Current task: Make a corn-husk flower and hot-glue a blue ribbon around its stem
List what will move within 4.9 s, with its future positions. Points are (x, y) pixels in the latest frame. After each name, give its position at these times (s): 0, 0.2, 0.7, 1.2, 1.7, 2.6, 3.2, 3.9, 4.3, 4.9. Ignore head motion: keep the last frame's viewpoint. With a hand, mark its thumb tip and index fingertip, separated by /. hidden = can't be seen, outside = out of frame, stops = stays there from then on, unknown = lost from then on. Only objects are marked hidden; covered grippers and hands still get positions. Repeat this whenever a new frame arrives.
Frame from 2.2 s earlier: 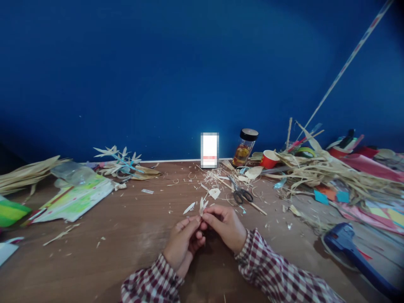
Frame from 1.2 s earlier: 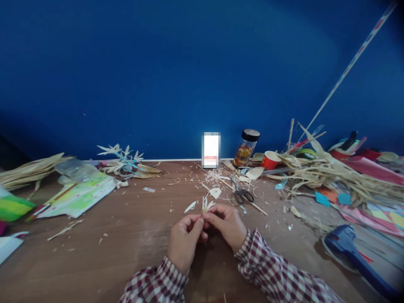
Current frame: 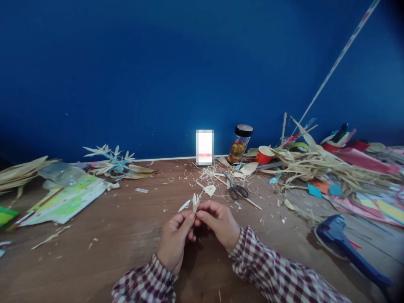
small corn-husk flower: (195, 205) (197, 205) (198, 206) (198, 205) (197, 206) (188, 203) (191, 204) (197, 206) (199, 206) (201, 212)
left hand: (195, 214)/(198, 219) (198, 215)/(201, 223) (198, 216)/(200, 223) (197, 215)/(195, 214) (195, 214)/(196, 211) (191, 211)/(190, 210) (193, 213)/(192, 213) (198, 216)/(199, 217) (200, 217)/(201, 221) (202, 221)/(201, 231)
right hand: (198, 213)/(196, 211) (198, 214)/(197, 213) (198, 215)/(198, 216) (200, 211)/(200, 214) (199, 213)/(197, 217) (202, 211)/(200, 208) (204, 210)/(203, 214) (201, 214)/(200, 213) (200, 215)/(200, 216) (202, 222)/(204, 221)

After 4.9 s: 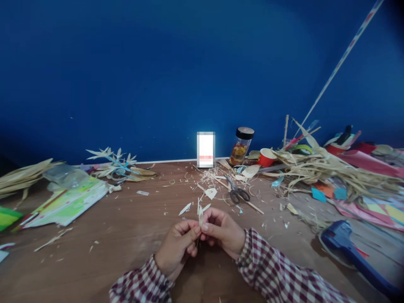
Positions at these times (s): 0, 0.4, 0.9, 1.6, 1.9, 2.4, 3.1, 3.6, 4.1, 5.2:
small corn-husk flower: (201, 215) (199, 210) (196, 210) (195, 209) (200, 211) (202, 212) (199, 211) (200, 212) (201, 211) (197, 212)
left hand: (202, 225)/(201, 235) (199, 220)/(201, 224) (199, 221)/(199, 221) (196, 220)/(199, 219) (198, 221)/(199, 227) (201, 222)/(201, 228) (199, 218)/(195, 226) (199, 220)/(198, 230) (200, 220)/(202, 214) (200, 223)/(202, 227)
right hand: (202, 226)/(204, 225) (203, 217)/(201, 216) (200, 221)/(199, 216) (201, 222)/(198, 217) (203, 220)/(200, 216) (201, 221)/(202, 224) (199, 220)/(200, 225) (202, 220)/(204, 226) (203, 219)/(206, 224) (201, 219)/(205, 214)

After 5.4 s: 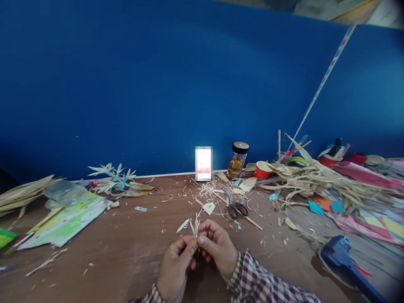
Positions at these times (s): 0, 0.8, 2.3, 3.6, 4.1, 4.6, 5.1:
left hand: (199, 240)/(202, 247) (197, 241)/(198, 238) (194, 239)/(196, 237) (202, 259)/(206, 246) (198, 255)/(204, 251) (201, 255)/(206, 248) (199, 254)/(204, 254)
right hand: (198, 237)/(200, 232) (198, 236)/(197, 236) (204, 228)/(202, 231) (203, 243)/(207, 256) (201, 248)/(206, 259) (203, 245)/(206, 256) (201, 250)/(207, 259)

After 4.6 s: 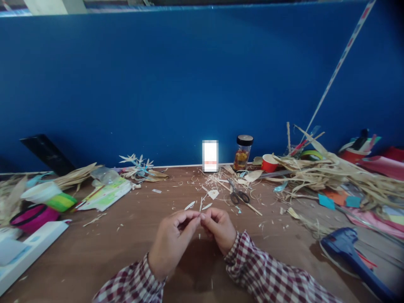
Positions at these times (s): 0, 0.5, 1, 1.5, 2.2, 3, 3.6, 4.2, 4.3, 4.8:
left hand: (198, 219)/(203, 216) (196, 218)/(201, 220) (200, 219)/(200, 220) (195, 231)/(199, 229) (206, 214)/(209, 208) (211, 218)/(212, 208) (213, 231)/(220, 233) (209, 229)/(221, 228) (209, 228)/(221, 229) (207, 223)/(208, 223)
right hand: (201, 215)/(204, 225) (199, 218)/(205, 227) (200, 217)/(204, 226) (209, 203)/(209, 213) (207, 208)/(203, 204) (209, 210)/(204, 203) (212, 231)/(200, 213) (213, 230)/(200, 217) (214, 231)/(200, 218) (211, 221)/(199, 213)

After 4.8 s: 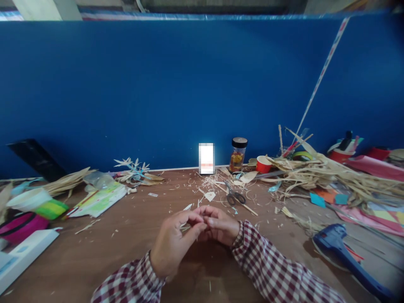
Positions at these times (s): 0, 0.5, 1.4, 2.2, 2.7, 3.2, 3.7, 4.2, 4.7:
small corn-husk flower: hidden hidden hidden (175, 229) (175, 229) (175, 229) (179, 228) (197, 202) (199, 202)
left hand: (204, 225)/(205, 225) (206, 227)/(212, 224) (204, 226)/(207, 227) (213, 228)/(210, 212) (216, 257)/(220, 257) unknown
right hand: (208, 222)/(196, 215) (208, 227)/(197, 212) (208, 224)/(196, 212) (230, 221)/(198, 220) (228, 184)/(227, 182) unknown

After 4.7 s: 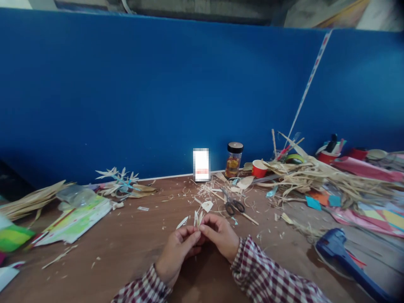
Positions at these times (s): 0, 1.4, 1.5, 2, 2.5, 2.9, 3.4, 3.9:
small corn-husk flower: (198, 221) (178, 215) (172, 212) (154, 205) (167, 214) (177, 215) (189, 219) (190, 219)
left hand: (200, 232)/(201, 234) (184, 227)/(185, 225) (178, 223)/(179, 220) (162, 214)/(162, 209) (180, 223)/(178, 221) (184, 224)/(184, 223) (193, 231)/(192, 231) (194, 232)/(193, 228)
right hand: (200, 227)/(201, 228) (202, 226)/(199, 223) (208, 217)/(204, 219) (207, 220)/(202, 210) (203, 219)/(202, 221) (201, 224)/(195, 224) (198, 226)/(198, 218) (196, 225)/(196, 226)

